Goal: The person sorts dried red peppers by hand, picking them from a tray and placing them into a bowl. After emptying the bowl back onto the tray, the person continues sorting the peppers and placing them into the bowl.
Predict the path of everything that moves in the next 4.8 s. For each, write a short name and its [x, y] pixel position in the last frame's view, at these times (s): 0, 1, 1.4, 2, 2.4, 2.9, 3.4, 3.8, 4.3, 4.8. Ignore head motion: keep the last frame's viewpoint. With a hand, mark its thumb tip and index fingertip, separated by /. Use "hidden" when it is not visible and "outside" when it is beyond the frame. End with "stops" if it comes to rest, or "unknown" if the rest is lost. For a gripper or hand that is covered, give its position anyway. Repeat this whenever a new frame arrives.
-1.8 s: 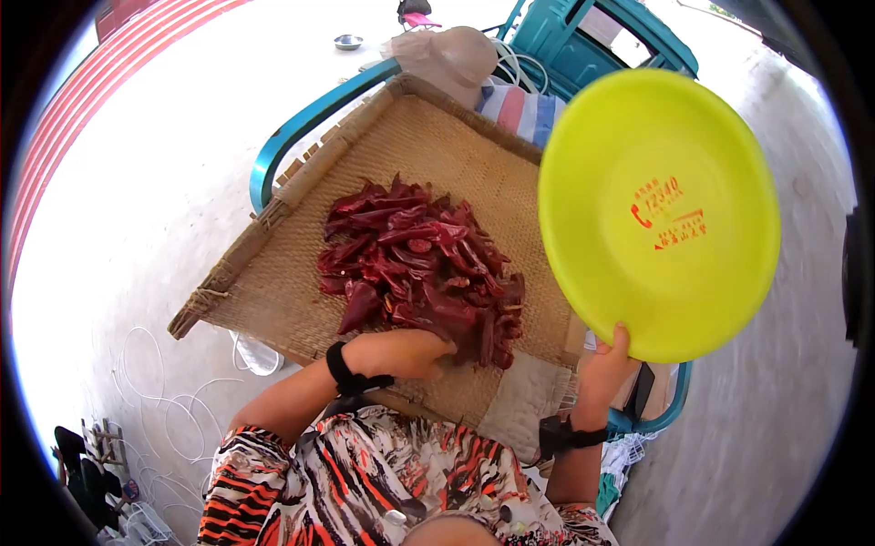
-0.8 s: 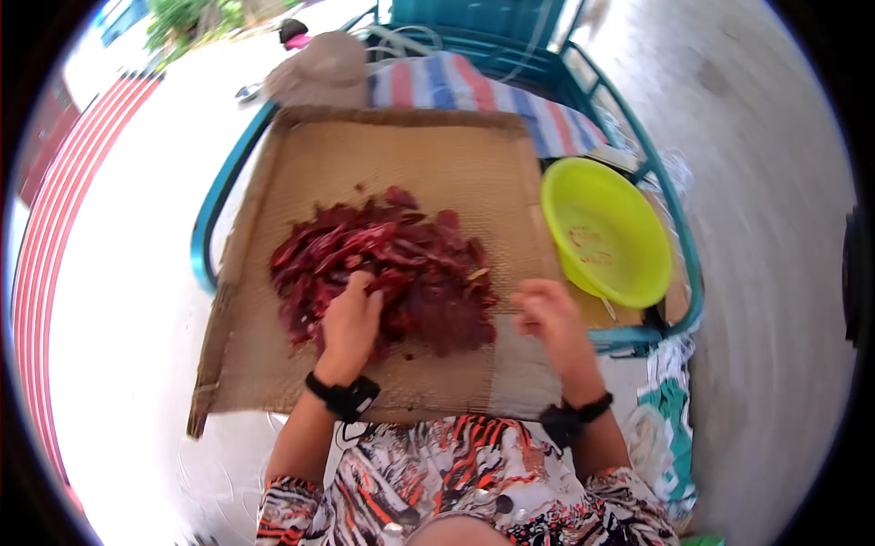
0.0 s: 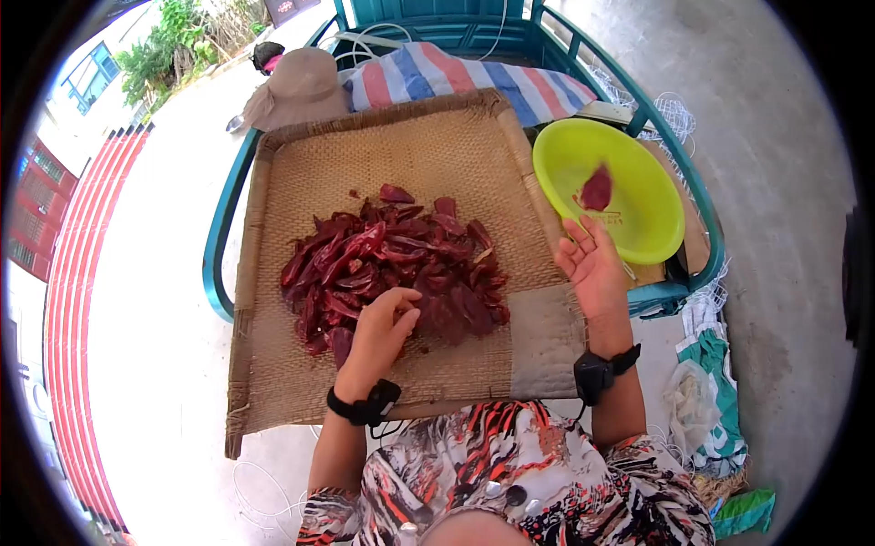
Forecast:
dried red pepper: [596, 188] [622, 206] [622, 206] [622, 206] hidden hidden hidden hidden hidden hidden
dried red pepper: hidden [535, 246] [605, 208] [605, 208] [605, 208] hidden hidden hidden hidden hidden
dried red pepper: hidden [451, 326] [470, 314] [627, 231] hidden hidden hidden hidden hidden hidden
dried red pepper: [342, 345] [342, 345] [342, 345] [343, 339] [469, 341] [568, 200] hidden hidden hidden hidden
dried red pepper: hidden hidden hidden hidden hidden hidden [398, 335] [471, 244] hidden hidden
left hand: [414, 313]/[416, 297] [421, 322]/[416, 315] [443, 324]/[432, 319] [354, 352]/[328, 331] [455, 355]/[450, 336] [387, 351]/[370, 313] [375, 330]/[368, 324] [378, 332]/[376, 316] [407, 337]/[403, 313] [410, 330]/[408, 315]
right hand: [586, 232]/[574, 223] [550, 247]/[545, 243] [478, 324]/[474, 305] [539, 282]/[526, 279] [475, 346]/[462, 329] [543, 253]/[527, 252] [412, 348]/[411, 329] [481, 267]/[476, 262] [416, 343]/[401, 318] [372, 499]/[333, 487]

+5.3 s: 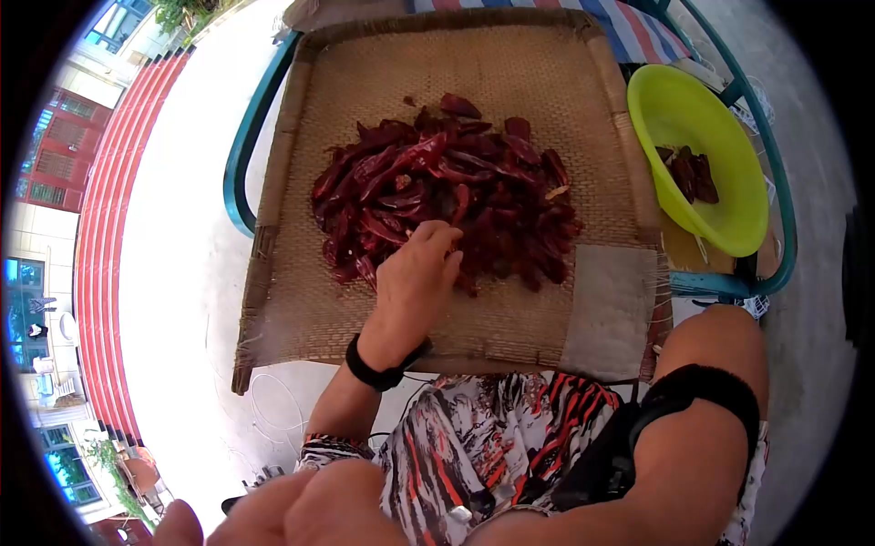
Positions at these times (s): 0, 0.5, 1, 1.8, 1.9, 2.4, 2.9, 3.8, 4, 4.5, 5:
dried red pepper: hidden hidden hidden [473, 214] [482, 223] [712, 146] hidden hidden hidden hidden hidden
dried red pepper: hidden hidden hidden hidden hidden hidden [441, 188] [667, 155] hidden hidden hidden
dried red pepper: hidden hidden hidden hidden hidden hidden hidden hidden hidden [508, 231] [699, 153]
left hand: [456, 256]/[457, 235] [471, 270]/[482, 242] [479, 267]/[494, 243] [445, 228]/[449, 209] [448, 243]/[451, 223] [442, 239]/[445, 210] [417, 224]/[411, 209] [470, 248]/[478, 221] [477, 241]/[486, 208] [481, 235]/[495, 225] [482, 246]/[488, 204]
right hand: [366, 521]/[293, 500] [464, 387]/[416, 347] [555, 265]/[549, 254] [481, 220]/[479, 194] [476, 229]/[476, 213] [706, 174]/[694, 168] [498, 208]/[497, 172] [683, 185]/[667, 175] [607, 195]/[600, 183] [526, 228]/[520, 219] [660, 167]/[641, 158]

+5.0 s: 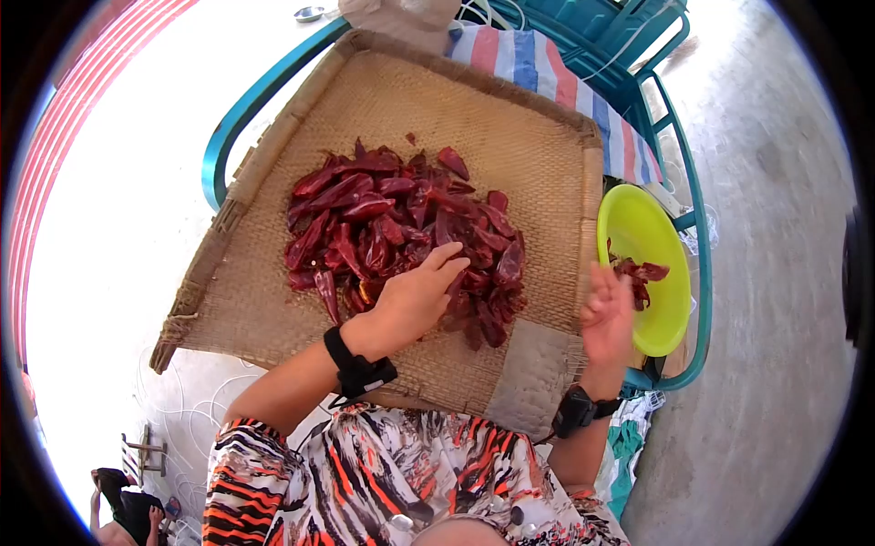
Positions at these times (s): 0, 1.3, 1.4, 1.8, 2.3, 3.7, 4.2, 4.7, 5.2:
dried red pepper: hidden [486, 298] [554, 279] hidden hidden hidden hidden hidden hidden
left hand: [446, 299]/[466, 264] [449, 278]/[455, 275] [445, 275]/[452, 270] [451, 296]/[456, 282] [452, 305]/[456, 297] [501, 352]/[502, 342] [467, 289]/[479, 271] [473, 264]/[480, 250] [402, 238]/[404, 212]
right hand: [613, 276]/[599, 264] [508, 308]/[506, 294] [566, 298]/[562, 285] [483, 307]/[483, 285] [477, 305]/[481, 294] [519, 352]/[515, 338] [647, 316]/[661, 306] [539, 330]/[545, 304] [560, 307]/[550, 303]

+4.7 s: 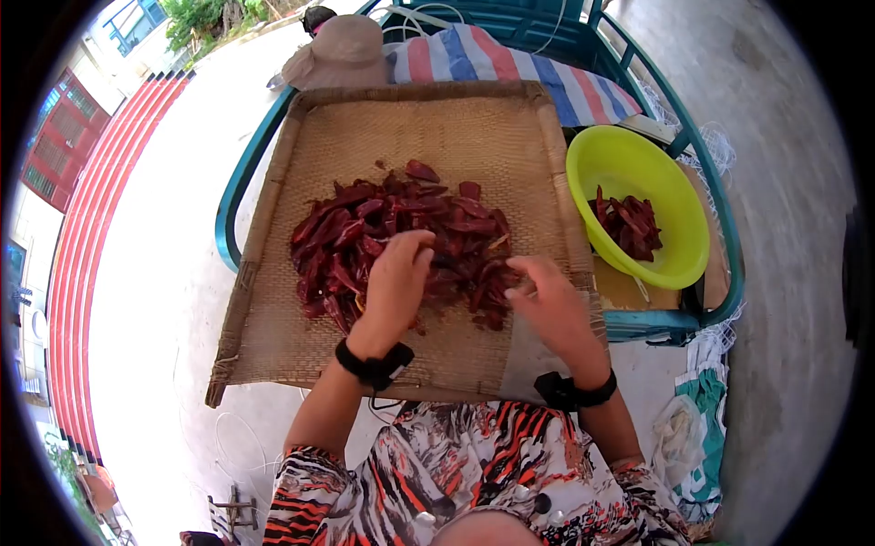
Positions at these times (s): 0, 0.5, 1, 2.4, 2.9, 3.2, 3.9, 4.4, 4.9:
dried red pepper: hidden [532, 246] [650, 229] hidden hidden hidden hidden hidden hidden
dried red pepper: hidden hidden hidden hidden [408, 282] [446, 284] hidden hidden hidden
left hand: [428, 250]/[431, 237] [367, 249]/[362, 228] [399, 265]/[406, 245] [344, 277]/[354, 259] [377, 284]/[385, 269] [414, 292]/[417, 273] [347, 242]/[343, 224] [414, 310]/[410, 289] [404, 295]/[403, 278]
right hand: [514, 293]/[514, 267] [532, 265]/[527, 265] [494, 285]/[493, 265] [531, 257]/[524, 251] [503, 268]/[497, 251] [472, 282]/[465, 276] [568, 254]/[560, 246] [444, 294]/[442, 281] [568, 237]/[554, 229]

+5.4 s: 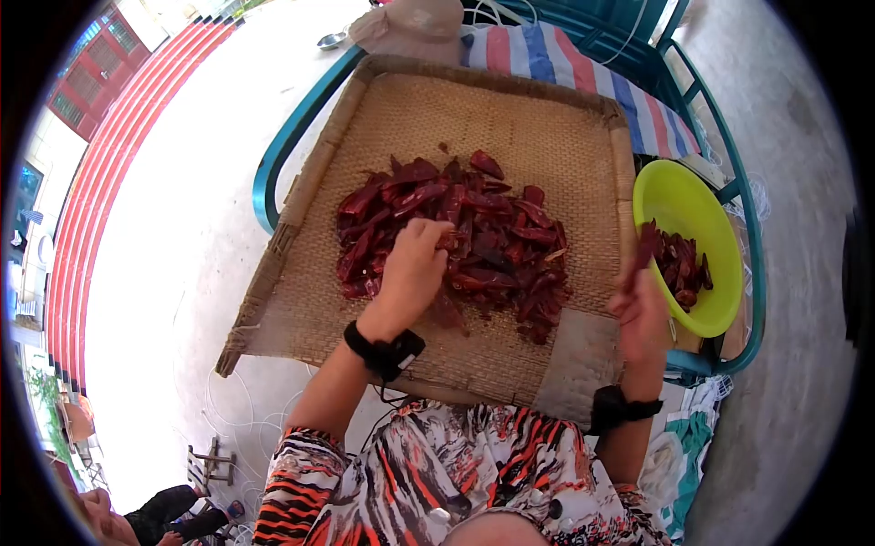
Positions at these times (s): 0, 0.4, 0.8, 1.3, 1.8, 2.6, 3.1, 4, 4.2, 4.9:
dried red pepper: hidden hidden hidden [486, 312] [520, 311] hidden hidden hidden hidden hidden
left hand: [443, 253]/[448, 229] [440, 256]/[444, 231] [476, 269]/[469, 249] [494, 300]/[494, 295] [518, 305]/[522, 292] [363, 210]/[361, 204] [463, 277]/[463, 263] [435, 234]/[443, 215] [488, 283]/[488, 265] [388, 181]/[390, 171]
right hand: [638, 275]/[628, 262] [566, 294]/[556, 279] [505, 296]/[508, 267] [538, 290]/[537, 278] [518, 329]/[512, 307] [610, 300]/[598, 289] [574, 293]/[567, 283] [518, 288]/[521, 268] [504, 288]/[506, 269] [582, 275]/[576, 264]

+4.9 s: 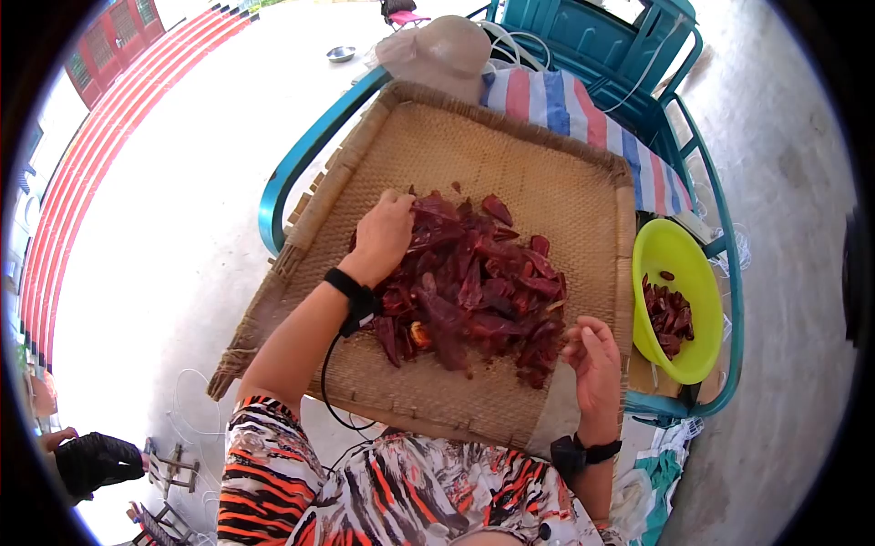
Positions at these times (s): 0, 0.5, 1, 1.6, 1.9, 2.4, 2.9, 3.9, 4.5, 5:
dried red pepper: hidden hidden hidden hidden [419, 263] [584, 295] hidden hidden hidden hidden
dried red pepper: hidden hidden hidden hidden hidden hidden hidden hidden [481, 325] [654, 295]
left hand: [408, 217]/[410, 207] [447, 314]/[450, 297] [479, 332]/[490, 313] [368, 265]/[377, 245] [395, 273]/[399, 262] [423, 331]/[431, 302] [456, 337]/[465, 309] [447, 326]/[449, 310] [455, 321]/[459, 307] [348, 304]/[349, 282]
right hand: [588, 329]/[582, 318] [525, 332]/[521, 317] [504, 344]/[497, 326] [587, 319]/[574, 309] [502, 321]/[501, 297] [598, 305]/[589, 297] [520, 352]/[520, 331] [466, 332]/[464, 306] [532, 327]/[527, 304] [650, 302]/[634, 287]

